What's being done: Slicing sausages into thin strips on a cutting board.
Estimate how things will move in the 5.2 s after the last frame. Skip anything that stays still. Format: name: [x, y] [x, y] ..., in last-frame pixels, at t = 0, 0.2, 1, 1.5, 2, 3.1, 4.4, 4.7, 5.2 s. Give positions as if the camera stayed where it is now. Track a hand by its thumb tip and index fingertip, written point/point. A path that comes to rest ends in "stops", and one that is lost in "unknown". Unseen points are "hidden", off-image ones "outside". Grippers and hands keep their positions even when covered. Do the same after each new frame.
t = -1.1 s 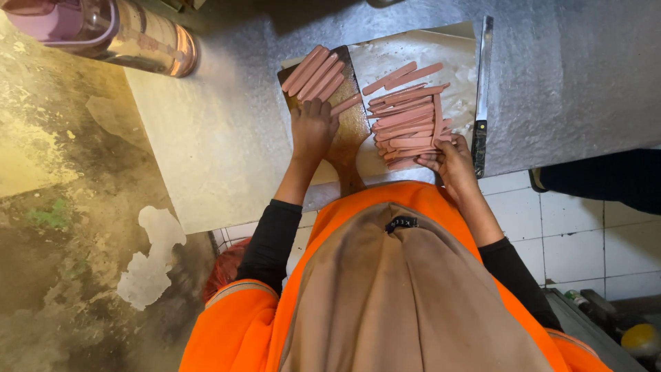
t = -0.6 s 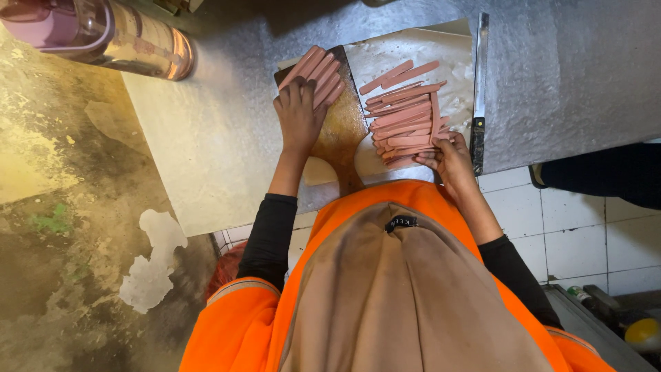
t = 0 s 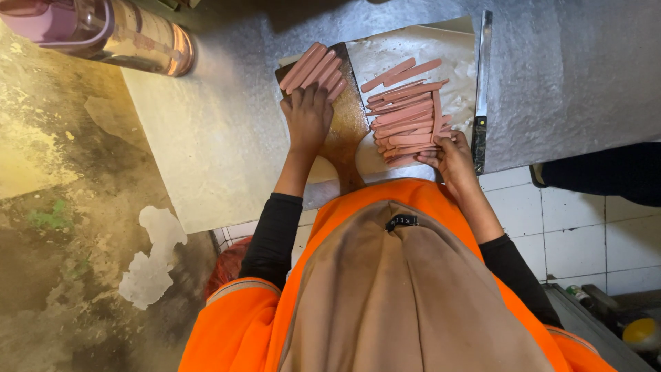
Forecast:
bunch of pink sausage strips: [409, 123] [409, 123] [409, 123] [416, 124] [413, 122] [412, 105] [416, 108] [409, 107] [437, 107]
left hand: [330, 99]/[325, 89] [332, 94]/[319, 81] [351, 79]/[345, 52] [394, 110]/[391, 97] [398, 92]/[402, 88] [402, 92]/[407, 67] [407, 108]/[396, 79] [411, 111]/[397, 91] [447, 125]/[431, 84]
right hand: [437, 136]/[445, 132] [437, 136]/[445, 131] [442, 137]/[444, 133] [434, 137]/[448, 131] [433, 138]/[446, 131] [432, 114]/[436, 107] [442, 104]/[444, 106] [408, 101]/[421, 101] [439, 103]/[441, 96]

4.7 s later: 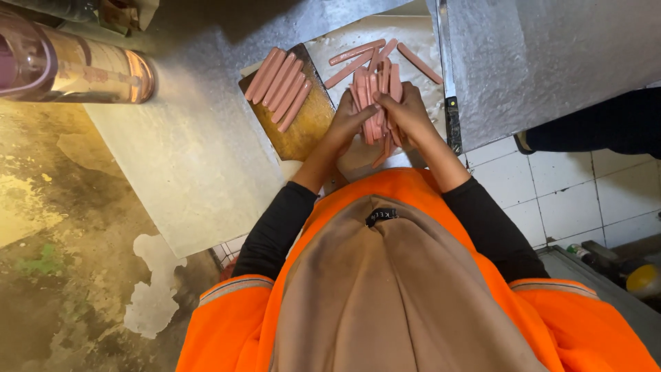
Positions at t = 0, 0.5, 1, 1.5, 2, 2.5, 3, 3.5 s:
bunch of pink sausage strips: [377, 101] [404, 97] [419, 100] [437, 93] [445, 96] [451, 93] [462, 94] [459, 91]
thin pink sausage strip: [356, 52] [356, 52] [356, 52] [360, 51] [350, 74] [339, 98] [350, 115] [348, 118]
thin pink sausage strip: [348, 69] [348, 69] [348, 69] [371, 57] [353, 71] [351, 88] [342, 72] [348, 82]
thin pink sausage strip: hidden hidden [377, 120] [377, 120] [377, 120] [374, 129] [366, 108] [363, 114]
left hand: [379, 105]/[363, 87] [416, 114]/[395, 76] [363, 65]/[350, 29] [347, 74]/[350, 46] [358, 97]/[342, 58] [365, 115]/[378, 107] [371, 139]/[378, 89] [365, 137]/[365, 73]
right hand: [375, 96]/[389, 94] [405, 93]/[408, 86] [441, 92]/[406, 52] [458, 88]/[424, 59] [469, 91]/[433, 64] [475, 83]/[451, 48] [489, 84]/[465, 48] [483, 82]/[462, 44]

